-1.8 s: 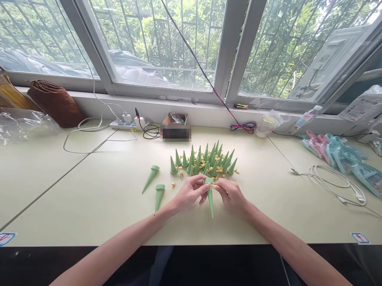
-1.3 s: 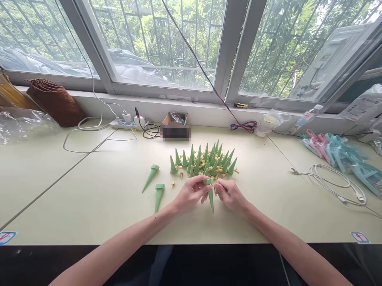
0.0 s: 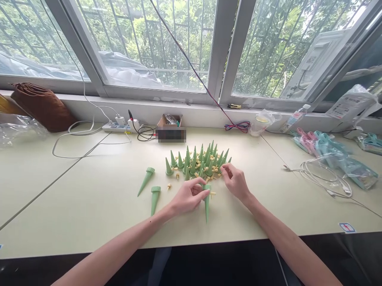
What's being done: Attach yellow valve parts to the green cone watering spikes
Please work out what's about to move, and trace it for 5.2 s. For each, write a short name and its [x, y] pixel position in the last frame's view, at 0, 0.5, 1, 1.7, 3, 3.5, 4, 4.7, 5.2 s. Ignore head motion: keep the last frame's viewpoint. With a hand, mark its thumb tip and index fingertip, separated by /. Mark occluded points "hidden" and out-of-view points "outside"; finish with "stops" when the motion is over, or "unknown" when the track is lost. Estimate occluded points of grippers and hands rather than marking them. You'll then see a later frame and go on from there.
small yellow valve part: hidden hidden hidden [218, 176] [215, 171] [216, 171] [216, 180] [213, 185] [211, 189]
right hand: [221, 169]/[221, 173] [219, 174]/[215, 175] [221, 175]/[216, 176] [219, 176]/[220, 181] [217, 173]/[217, 174] [217, 173]/[217, 174] [219, 179]/[220, 184] [217, 185]/[216, 189] [213, 188]/[213, 193]

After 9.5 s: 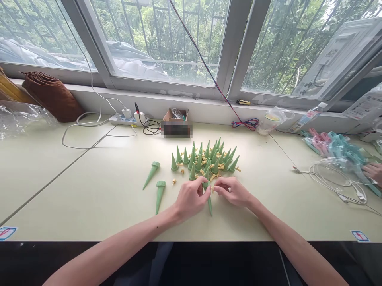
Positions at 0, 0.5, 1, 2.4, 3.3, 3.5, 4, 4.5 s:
green cone watering spike: [209, 200] [209, 200] [209, 199] [208, 200] [206, 194] stops

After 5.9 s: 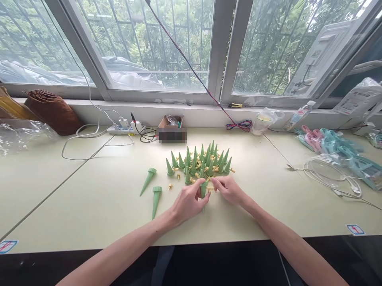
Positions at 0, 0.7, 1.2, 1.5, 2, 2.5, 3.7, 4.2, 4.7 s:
green cone watering spike: [204, 193] [172, 181] [177, 185] [178, 192] [180, 180] stops
green cone watering spike: hidden hidden hidden hidden hidden [204, 155] [198, 200] [201, 203] [200, 204]
small yellow valve part: [210, 188] [180, 179] [183, 183] [185, 184] [185, 184] [185, 184] [185, 184] hidden hidden
left hand: [208, 194]/[207, 184] [175, 182]/[175, 165] [179, 185]/[179, 176] [182, 177]/[178, 174] [209, 149]/[207, 151] [208, 151]/[206, 157] [204, 212]/[197, 209] [202, 190]/[197, 193] [200, 189]/[196, 195]
right hand: [212, 179]/[219, 192] [210, 182]/[220, 192] [210, 182]/[219, 192] [209, 182]/[219, 192] [209, 182]/[219, 190] [208, 184]/[219, 191] [212, 179]/[220, 189] [208, 188]/[208, 191] [216, 175]/[215, 179]

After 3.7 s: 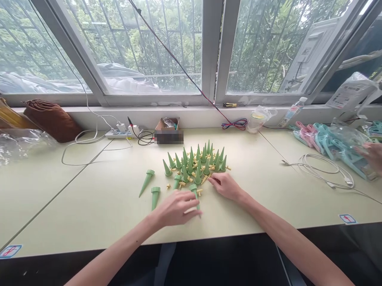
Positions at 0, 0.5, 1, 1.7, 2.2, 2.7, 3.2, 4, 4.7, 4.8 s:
small yellow valve part: hidden hidden [211, 175] [209, 178] [209, 179] [205, 184] [205, 185] stops
left hand: [202, 209]/[195, 207] [199, 189]/[195, 192] [198, 188]/[194, 194] [198, 187]/[193, 194] [199, 188]/[194, 195] [198, 185]/[192, 191] [198, 185]/[192, 191] [198, 185]/[194, 191] stops
right hand: [209, 178]/[217, 186] [206, 186]/[205, 189] [213, 174]/[212, 178] [212, 179]/[207, 179] [210, 178]/[210, 181] [207, 186]/[207, 186] [207, 186]/[206, 187] [204, 190]/[205, 188] [204, 189]/[205, 192] [204, 187]/[206, 193]

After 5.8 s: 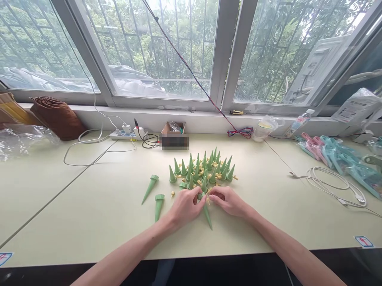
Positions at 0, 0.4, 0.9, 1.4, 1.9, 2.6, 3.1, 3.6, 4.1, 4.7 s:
left hand: [205, 196]/[200, 201] [205, 196]/[199, 202] [205, 196]/[200, 201] [210, 203]/[201, 201] [211, 207]/[201, 201] [209, 204]/[202, 201] stops

